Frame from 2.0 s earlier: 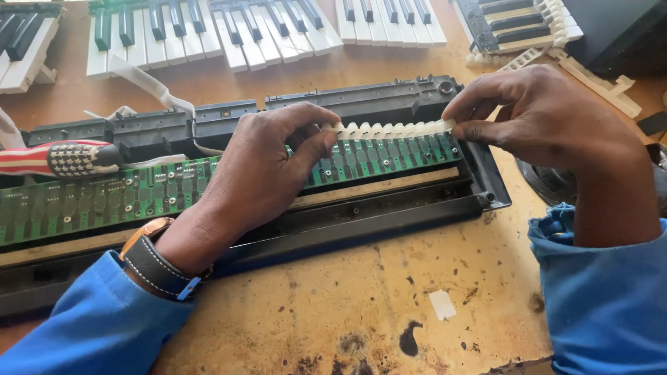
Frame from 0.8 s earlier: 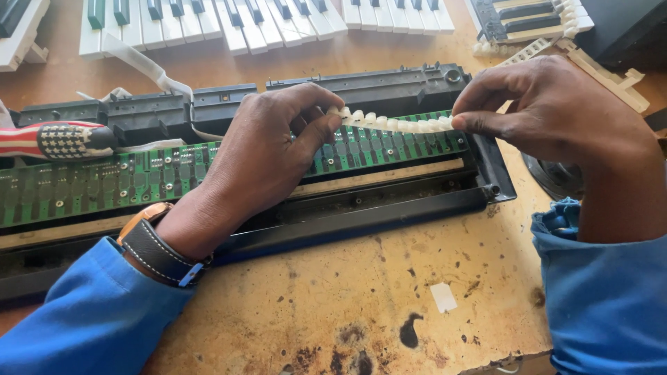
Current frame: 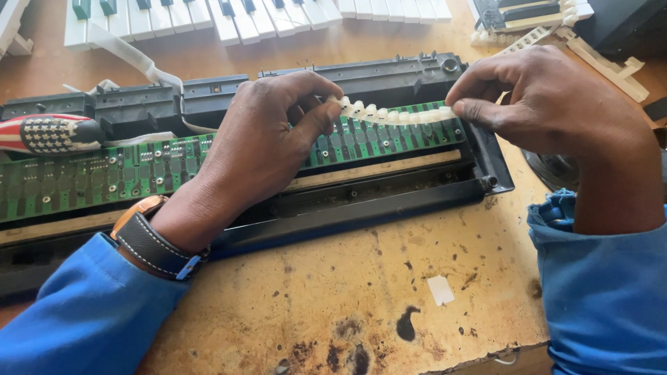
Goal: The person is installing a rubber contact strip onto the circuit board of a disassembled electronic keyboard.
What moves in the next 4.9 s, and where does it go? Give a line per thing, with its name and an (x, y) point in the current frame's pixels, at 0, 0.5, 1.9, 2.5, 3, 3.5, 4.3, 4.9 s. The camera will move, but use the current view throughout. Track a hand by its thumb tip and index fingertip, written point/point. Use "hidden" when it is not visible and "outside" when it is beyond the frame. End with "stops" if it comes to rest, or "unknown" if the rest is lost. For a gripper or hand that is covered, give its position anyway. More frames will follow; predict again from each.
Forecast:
cream rubber contact strip: (394, 117) (389, 109) (278, 57) (241, 96) (261, 107) (258, 108) (234, 88) (234, 88)
grey rubber contact strip: hidden hidden hidden hidden hidden outside (362, 40) (392, 100)
left hand: (339, 106)/(342, 104) (335, 102)/(339, 97) (202, 16)/(211, 2) (183, 35)/(191, 11) (188, 63)/(180, 19) (227, 70)/(224, 42) (355, 158)/(362, 55) (344, 119)/(355, 98)
right hand: (458, 104)/(451, 108) (457, 101)/(454, 110) outside/(567, 4) (562, 0)/outside outside outside (344, 83)/(357, 103) (450, 83)/(428, 63)

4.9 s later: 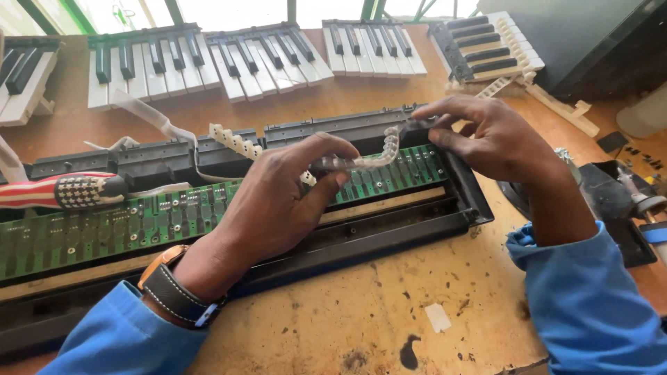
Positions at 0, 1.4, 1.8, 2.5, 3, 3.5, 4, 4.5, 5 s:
grey rubber contact strip: (386, 154) (337, 147) (340, 147) (343, 135) (379, 162) (380, 169) (383, 166) stops
left hand: (348, 176)/(356, 158) (318, 133)/(320, 132) (317, 130)/(317, 132) (318, 127)/(315, 119) (352, 173)/(349, 162) (352, 174)/(348, 167) stops
right hand: (432, 136)/(413, 119) (393, 194)/(383, 190) (388, 185)/(379, 188) (405, 190)/(384, 169) (439, 159)/(429, 152) (443, 162)/(428, 155) (444, 162)/(435, 156) stops

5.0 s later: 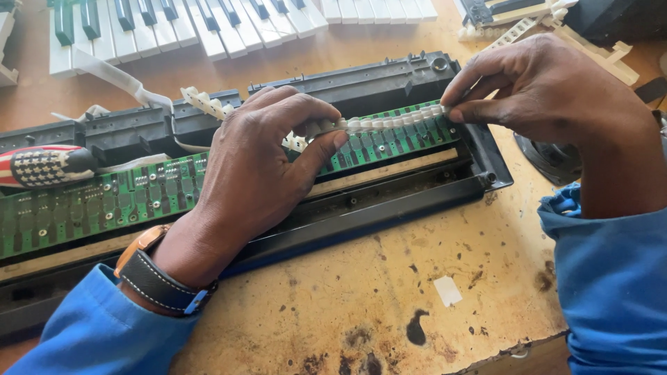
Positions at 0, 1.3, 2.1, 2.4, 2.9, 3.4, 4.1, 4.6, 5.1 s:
cream rubber contact strip: (225, 112) (225, 112) (225, 112) (225, 112) (225, 112) (257, 149) (169, 130) (169, 130) (159, 89)
grey rubber contact strip: (384, 123) (383, 124) (386, 133) (385, 134) (378, 138) (379, 137) (378, 138) (377, 138) (371, 133)
left hand: (342, 132)/(336, 128) (342, 132)/(335, 130) (343, 136)/(333, 124) (338, 146)/(335, 124) (335, 164)/(328, 114) (261, 147)/(282, 117) (312, 176)/(313, 146) (313, 161)/(328, 152) (270, 167)/(302, 115)
right hand: (451, 116)/(446, 110) (450, 117)/(447, 108) (451, 121)/(443, 115) (446, 122)/(440, 119) (443, 132)/(440, 119) (431, 145)/(420, 112) (416, 153)/(401, 118) (397, 156)/(373, 143) (472, 48)/(462, 35)

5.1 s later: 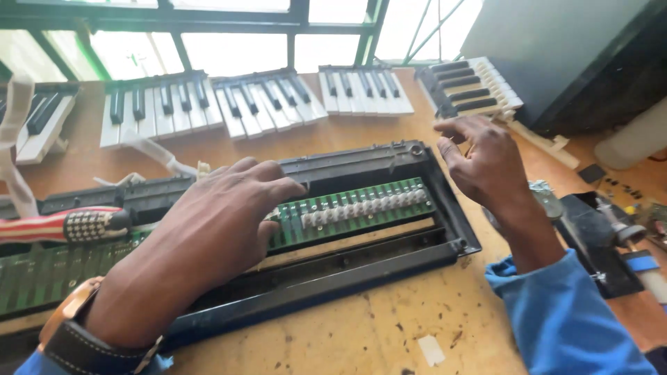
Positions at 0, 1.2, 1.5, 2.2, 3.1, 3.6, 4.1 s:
cream rubber contact strip: (204, 171) hidden hidden outside stops
cream rubber contact strip: (492, 83) hidden hidden (188, 231) (14, 265) (89, 270) (129, 250)
left hand: (278, 229)/(306, 189) (47, 197)/(109, 158) (81, 240)/(133, 204) (220, 239)/(216, 210) (147, 196)/(195, 191) (206, 226)/(208, 200) (208, 229)/(219, 207)

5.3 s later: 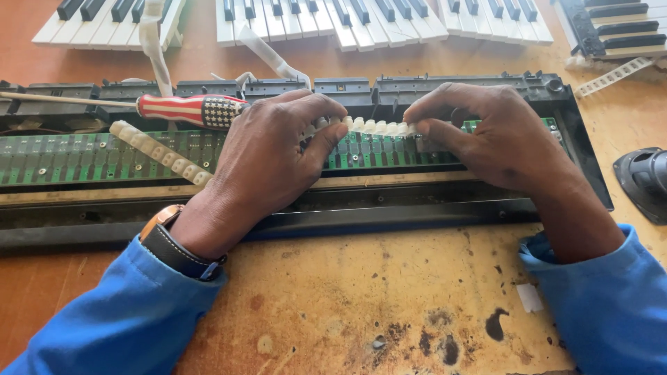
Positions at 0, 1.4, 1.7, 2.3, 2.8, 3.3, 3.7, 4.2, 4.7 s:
cream rubber contact strip: (365, 126) (356, 133) (358, 145) (354, 147) (345, 148) (330, 147) stops
left hand: (344, 125)/(343, 118) (342, 134)/(340, 129) (344, 159)/(339, 134) (344, 156)/(338, 134) (288, 148)/(307, 144) (242, 128)/(284, 125) (246, 138)/(280, 130) (269, 148)/(279, 143) (252, 150)/(274, 145)
right hand: (419, 126)/(408, 119) (412, 145)/(413, 133) (413, 149)/(408, 134) (411, 155)/(406, 140) (394, 158)/(385, 143) (382, 169)/(360, 143) (365, 218)/(365, 173) (336, 247)/(338, 208) (337, 247)/(340, 209)

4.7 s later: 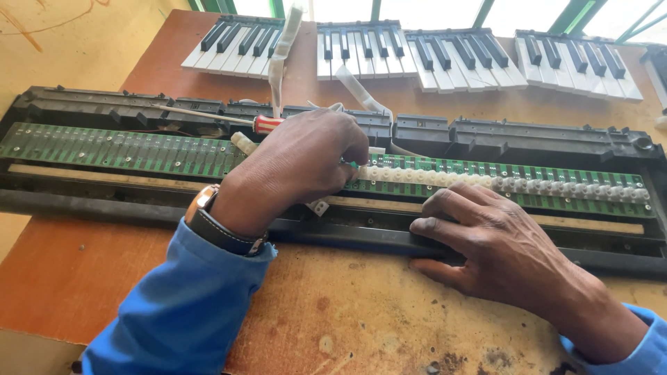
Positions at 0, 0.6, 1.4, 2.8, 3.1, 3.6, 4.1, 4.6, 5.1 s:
cream rubber contact strip: (250, 147) (321, 199) (340, 183) (381, 139) (385, 146) (346, 53) (362, 78) (380, 107) (380, 137)
stars-and-stripes screwdriver: (261, 125) (257, 138) (344, 136) (356, 214) (351, 212) (415, 168) (490, 100) (468, 108) (468, 108)
left hand: (340, 170)/(358, 168) (358, 144)/(359, 157) (316, 180)/(347, 181) (370, 143)/(376, 134) (367, 148)/(372, 146) (321, 70)/(327, 52) (343, 90)/(351, 72) (367, 113)/(377, 105) (374, 131)/(379, 130)
right hand: (407, 267)/(414, 232) (431, 269)/(441, 237) (481, 256)/(500, 238) (418, 238)/(407, 195) (405, 240)/(399, 196) (473, 191)/(473, 145) (539, 113)/(539, 82) (527, 103)/(516, 94) (428, 155)/(406, 154)

